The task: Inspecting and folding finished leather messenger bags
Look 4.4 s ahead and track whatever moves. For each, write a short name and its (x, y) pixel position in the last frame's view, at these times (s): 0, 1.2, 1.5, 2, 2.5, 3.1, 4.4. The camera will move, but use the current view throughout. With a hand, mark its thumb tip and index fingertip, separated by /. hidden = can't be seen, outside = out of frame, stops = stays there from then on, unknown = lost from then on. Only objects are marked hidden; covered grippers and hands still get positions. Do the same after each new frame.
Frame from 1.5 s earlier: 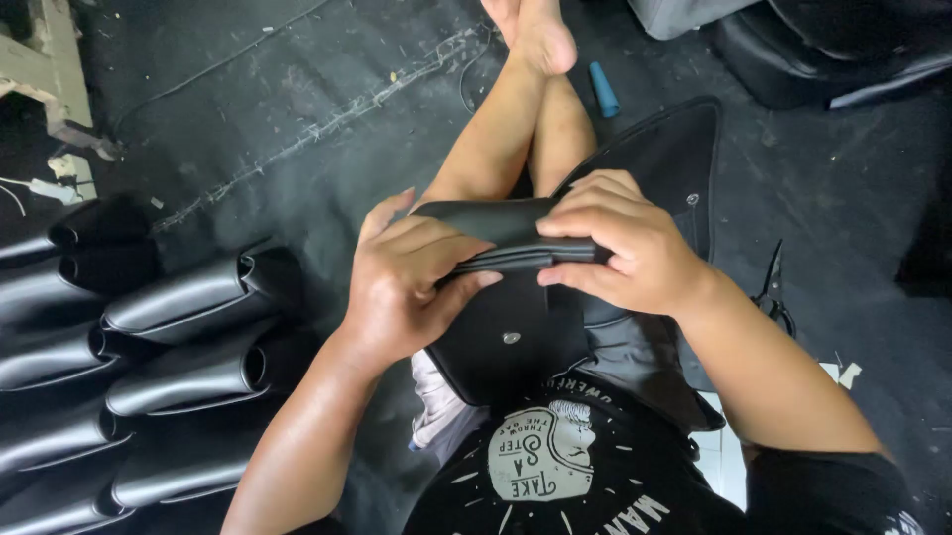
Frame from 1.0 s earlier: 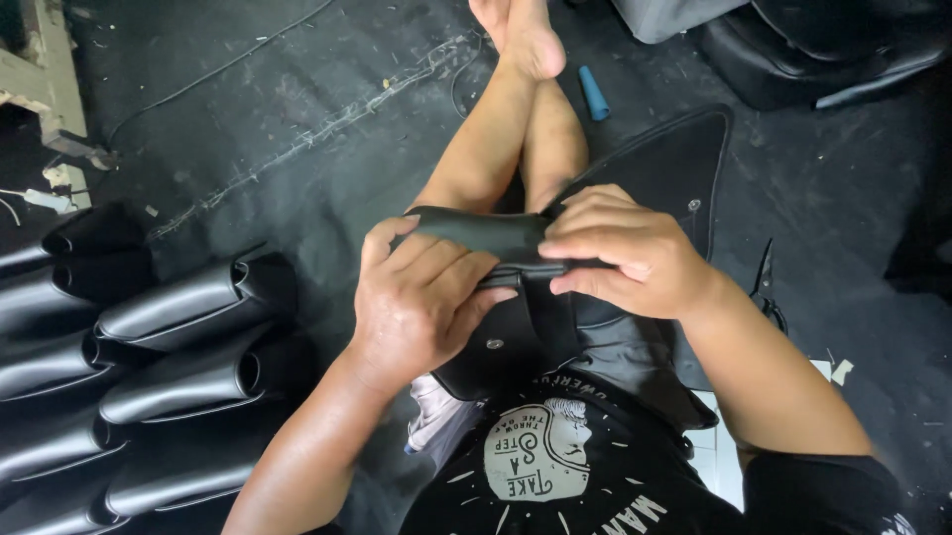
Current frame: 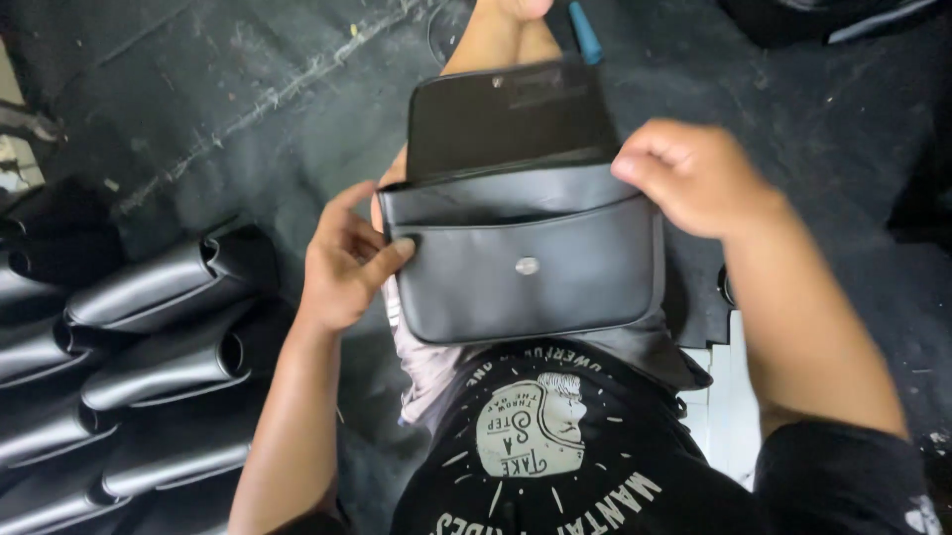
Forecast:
black leather messenger bag: (521, 245) (555, 251) (542, 242) (576, 209) (587, 179) (570, 253) (574, 256)
left hand: (407, 248)/(371, 190) (447, 205)/(454, 202) (395, 276)/(392, 227) (473, 268)/(437, 176) (433, 207)/(456, 233) (529, 205)/(520, 128) (577, 225)/(573, 161)
right hand: (622, 170)/(622, 177) (660, 179)/(644, 176) (718, 237)/(708, 201) (749, 179)/(702, 142) (655, 224)/(699, 97) (576, 206)/(586, 114) (584, 212)/(618, 211)

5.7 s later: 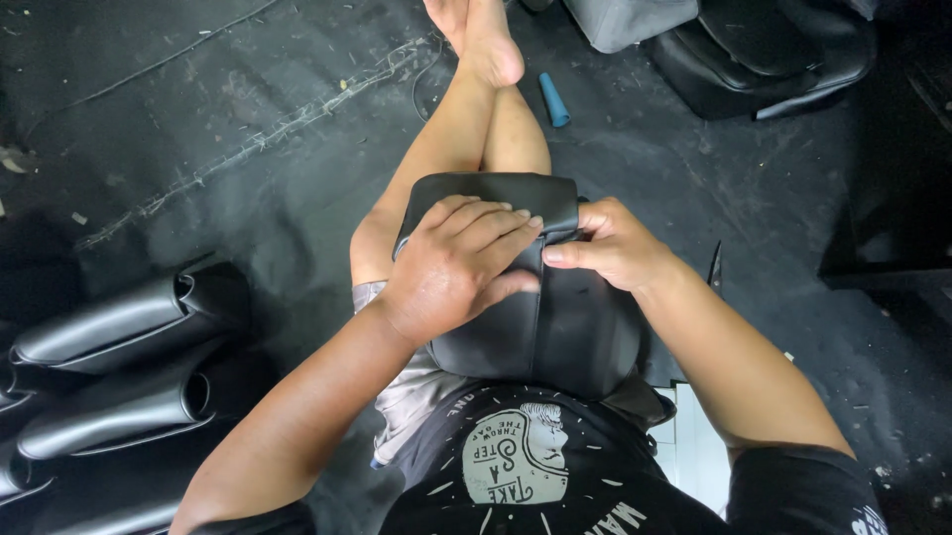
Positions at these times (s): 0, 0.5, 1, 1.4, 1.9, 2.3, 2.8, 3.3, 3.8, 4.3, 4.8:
left hand: (546, 282)/(537, 221) (537, 273)/(530, 226) (533, 275)/(530, 236) (538, 278)/(529, 239) (540, 285)/(532, 258) (540, 285)/(536, 261) (516, 285)/(514, 240) (516, 292)/(503, 229) (534, 276)/(519, 252) (534, 267)/(521, 223) (524, 269)/(503, 208)
right hand: (552, 260)/(540, 235) (544, 268)/(541, 248) (541, 270)/(549, 226) (541, 270)/(551, 253) (544, 283)/(554, 269) (538, 294)/(548, 277) (536, 299)/(539, 240) (564, 283)/(572, 252) (549, 270)/(542, 249) (542, 259)/(534, 224) (547, 253)/(542, 212)

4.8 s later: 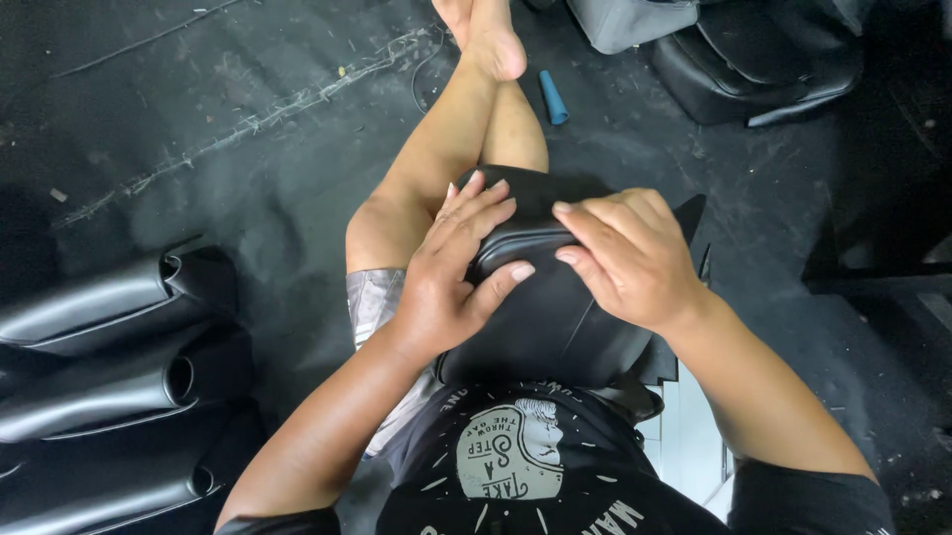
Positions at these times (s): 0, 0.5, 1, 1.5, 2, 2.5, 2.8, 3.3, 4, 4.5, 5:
black leather messenger bag: (543, 290) (546, 293) (544, 302) (551, 304) (539, 300) (534, 302) (528, 297) (524, 299) (505, 223) (515, 280) (513, 310)
left hand: (532, 263)/(515, 200) (549, 268)/(514, 183) (543, 275)/(505, 184) (543, 282)/(510, 191) (517, 266)/(514, 227) (533, 275)/(523, 244) (505, 269)/(489, 250) (521, 274)/(511, 243) (506, 262)/(444, 178) (533, 273)/(520, 193) (539, 288)/(541, 228)
right hand: (557, 248)/(553, 207) (546, 248)/(540, 215) (523, 265)/(522, 216) (531, 263)/(530, 230) (520, 263)/(525, 208) (525, 272)/(526, 258) (533, 265)/(542, 226) (528, 270)/(528, 246) (589, 210)/(627, 186) (572, 273)/(566, 190) (570, 277)/(555, 200)

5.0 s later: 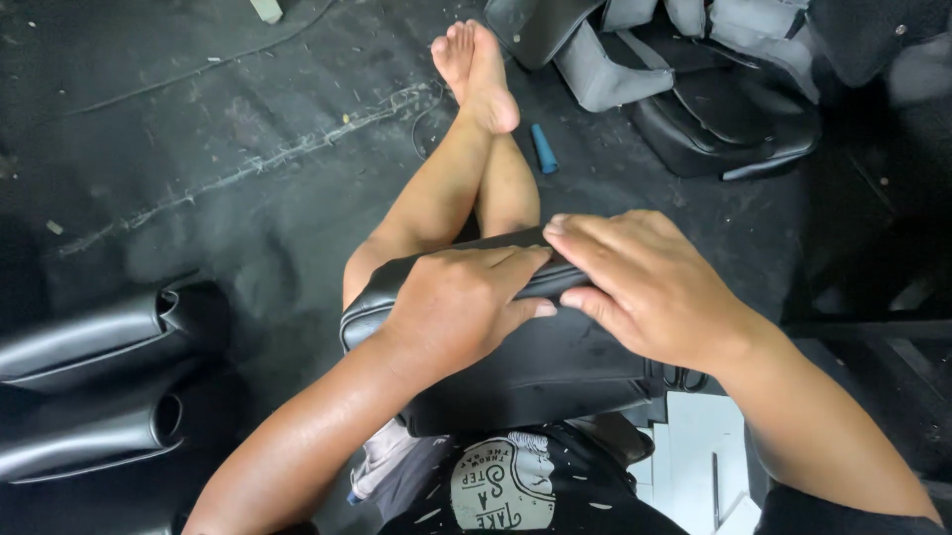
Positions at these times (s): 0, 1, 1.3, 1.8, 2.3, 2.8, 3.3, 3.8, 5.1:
black leather messenger bag: (513, 330) (519, 345) (522, 342) (528, 337) (536, 342) (535, 338) (545, 338) (560, 333) (568, 328)
left hand: (538, 310)/(540, 253) (538, 315)/(510, 302) (537, 323)/(528, 295) (519, 325)/(505, 291) (525, 338)/(520, 285) (511, 330)/(496, 297) (519, 339)/(515, 281) (537, 320)/(536, 292) (525, 326)/(516, 253)
right hand: (567, 299)/(553, 227) (576, 296)/(568, 258) (572, 299)/(565, 278) (559, 291)/(554, 266) (550, 307)/(544, 286) (554, 307)/(552, 283) (555, 311)/(548, 289) (551, 311)/(548, 292) (534, 303)/(526, 271)

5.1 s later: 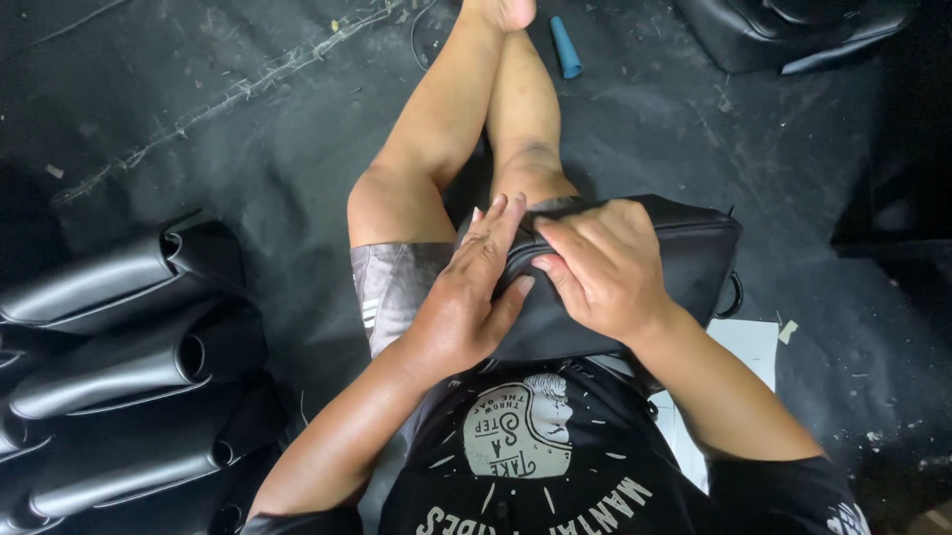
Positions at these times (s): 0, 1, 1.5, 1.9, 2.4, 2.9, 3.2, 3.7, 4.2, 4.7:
black leather messenger bag: (580, 282) (550, 282) (543, 268) (553, 274) (565, 270) (570, 278) (570, 270) (572, 272) (567, 276) (576, 272)
left hand: (533, 280)/(519, 199) (539, 233)/(538, 190) (539, 250)/(468, 123) (563, 276)/(550, 185) (567, 304)/(573, 236) (588, 347)/(588, 285) (583, 301)/(577, 270) (568, 316)/(564, 241) (560, 318)/(556, 275) (578, 307)/(578, 279)
right hand: (540, 257)/(531, 220) (613, 233)/(606, 186) (628, 245)/(642, 200) (609, 276)/(614, 202) (597, 288)/(599, 237) (608, 316)/(602, 292) (600, 294)/(598, 270) (574, 312)/(583, 251) (572, 303)/(574, 276) (596, 302)/(601, 282)

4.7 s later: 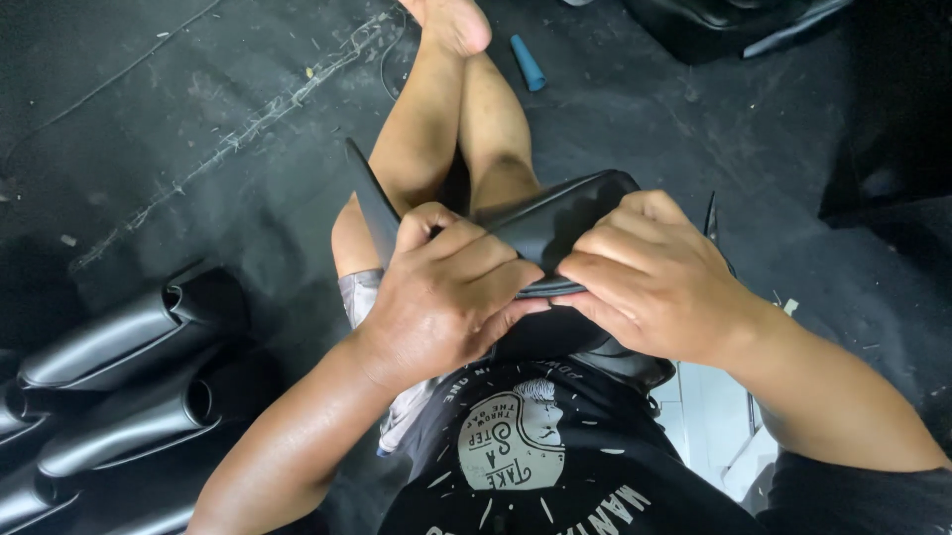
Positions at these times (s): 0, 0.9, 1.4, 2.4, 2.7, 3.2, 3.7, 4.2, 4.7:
black leather messenger bag: (535, 265) (528, 260) (521, 260) (499, 222) (521, 191) (523, 288) (495, 264) (515, 230) (526, 283)
left hand: (539, 298)/(534, 271) (538, 281)/(533, 248) (526, 270)/(529, 232) (499, 279)/(481, 251) (471, 281)/(431, 252) (480, 307)/(455, 255) (459, 265)/(421, 178) (464, 279)/(437, 203) (454, 272)/(451, 229)
right hand: (562, 292)/(563, 272) (578, 288)/(594, 252) (576, 274)/(590, 243) (529, 276)/(565, 216) (493, 269)/(495, 222) (470, 285)/(463, 273) (501, 231)/(501, 204) (529, 220)/(533, 187) (533, 252)/(553, 226)

